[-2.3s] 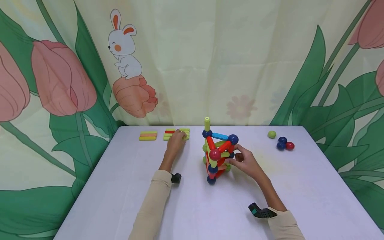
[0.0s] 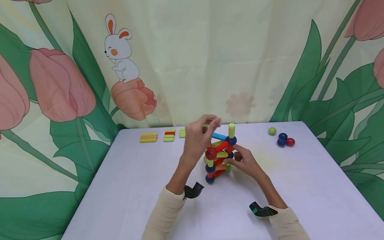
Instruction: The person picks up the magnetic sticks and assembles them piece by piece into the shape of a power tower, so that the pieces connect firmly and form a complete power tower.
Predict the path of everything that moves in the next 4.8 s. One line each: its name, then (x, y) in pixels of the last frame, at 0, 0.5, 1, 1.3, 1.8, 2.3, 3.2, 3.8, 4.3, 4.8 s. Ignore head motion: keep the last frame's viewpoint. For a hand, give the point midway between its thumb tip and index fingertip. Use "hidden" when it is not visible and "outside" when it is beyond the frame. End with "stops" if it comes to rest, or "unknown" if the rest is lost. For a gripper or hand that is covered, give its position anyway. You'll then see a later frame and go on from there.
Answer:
magnetic stick and ball tower: (218, 155) (217, 153) (217, 152) (218, 152) (217, 149) stops
short lime green stick: (168, 140) (168, 140) (170, 140) (169, 144) (197, 133) (205, 132) stops
dark blue ball: (281, 142) (281, 142) (281, 142) (281, 142) (281, 142) (281, 142) (281, 142) (281, 142) (271, 144) (246, 122)
left hand: (220, 120) (173, 132) (170, 141) (171, 146) (199, 133) (207, 135) (174, 140) (201, 156) (213, 161) (213, 163)
right hand: (227, 154) (227, 154) (226, 154) (226, 153) (227, 152) (227, 151) (227, 152) (280, 137) (276, 143) (248, 121)

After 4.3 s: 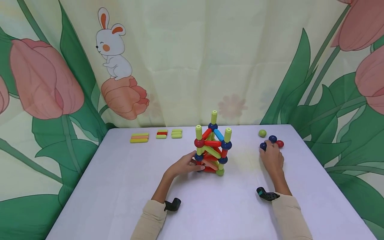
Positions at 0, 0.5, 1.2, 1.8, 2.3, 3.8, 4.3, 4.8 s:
magnetic stick and ball tower: (212, 150) (212, 151) (212, 151) (212, 151) (213, 152) (213, 159) (213, 161) (212, 162)
dark blue ball: (263, 146) (241, 123) (214, 107) (208, 128) stops
red ball: (280, 144) (280, 144) (280, 144) (280, 144) (280, 143) (246, 118) (232, 125) (231, 125)
left hand: (206, 162) (205, 164) (205, 166) (205, 166) (202, 170) (206, 160) (206, 165) (205, 169)
right hand: (266, 145) (241, 123) (218, 107) (240, 113) (283, 135) (248, 119) (233, 127) (259, 124)

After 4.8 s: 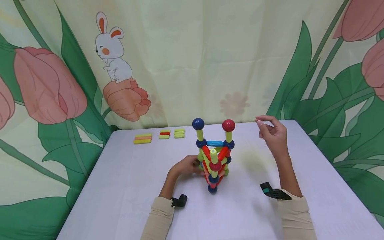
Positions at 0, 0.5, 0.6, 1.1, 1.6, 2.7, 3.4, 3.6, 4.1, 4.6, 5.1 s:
magnetic stick and ball tower: (214, 161) (214, 161) (214, 161) (213, 161) (215, 156) (217, 154) stops
dark blue ball: (276, 136) (276, 136) (277, 137) (278, 139) (260, 125) (237, 133) stops
long yellow stick: (142, 141) (142, 141) (142, 141) (142, 141) (142, 141) (142, 141) (142, 141) (145, 141) (147, 146) (190, 127) (210, 123)
left hand: (208, 168) (208, 170) (209, 170) (210, 171) (212, 168) (203, 173) (149, 142) (144, 142) (148, 147) (189, 125) (207, 128)
right hand: (261, 121) (280, 131) (278, 135) (277, 137) (261, 124) (237, 134) (237, 130) (229, 131) (221, 127) stops

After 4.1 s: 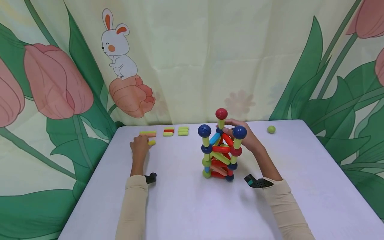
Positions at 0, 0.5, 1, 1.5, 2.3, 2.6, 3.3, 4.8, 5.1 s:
long yellow stick: (150, 143) (192, 126) (210, 123) (212, 128) (223, 130) stops
long pink stick: (149, 135) (149, 135) (149, 135) (149, 135) (149, 135) (150, 136) (150, 141) (212, 129) (213, 129)
left hand: (152, 144) (192, 123) (210, 127) (212, 127) (181, 132) (157, 136) (151, 142) (216, 133) (213, 126)
right hand: (224, 126) (223, 125) (223, 125) (222, 123) (222, 127) (225, 126) (237, 133) (237, 142) (237, 142)

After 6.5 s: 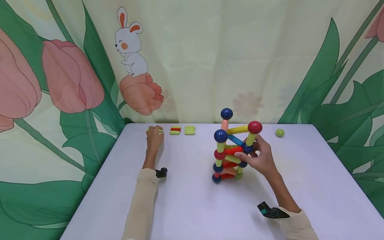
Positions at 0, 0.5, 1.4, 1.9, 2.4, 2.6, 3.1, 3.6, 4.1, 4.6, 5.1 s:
magnetic stick and ball tower: (232, 151) (224, 149) (222, 149) (222, 150) (222, 150) (222, 150) (223, 150) (226, 149) stops
long lime green stick: (159, 131) (158, 137) (210, 153) (221, 141) (222, 139) (222, 139) (229, 140) stops
short lime green stick: (175, 133) (175, 133) (175, 133) (175, 133) (175, 133) (175, 133) (175, 133) (175, 133) (175, 137) (193, 128) (210, 113)
left hand: (165, 131) (157, 136) (211, 152) (220, 140) (220, 139) (216, 140) (187, 128) (177, 134) (176, 137) (195, 131) (214, 115)
right hand: (244, 147) (234, 148) (235, 151) (236, 151) (235, 151) (236, 151) (239, 151) (242, 150) stops

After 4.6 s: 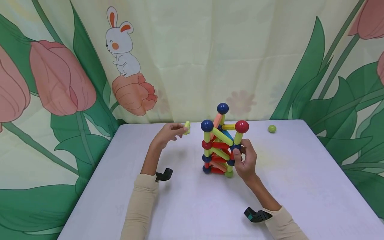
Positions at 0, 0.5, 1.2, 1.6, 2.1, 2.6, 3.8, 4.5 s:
short lime green stick: (187, 127) (203, 111) (214, 113) (216, 117) stops
short lime green stick: (186, 133) (186, 133) (186, 133) (186, 133) (186, 133) (185, 135) (235, 115) (234, 116)
left hand: (189, 129) (207, 112) (216, 116) (216, 117) (190, 122) (188, 137) (235, 111) (237, 117)

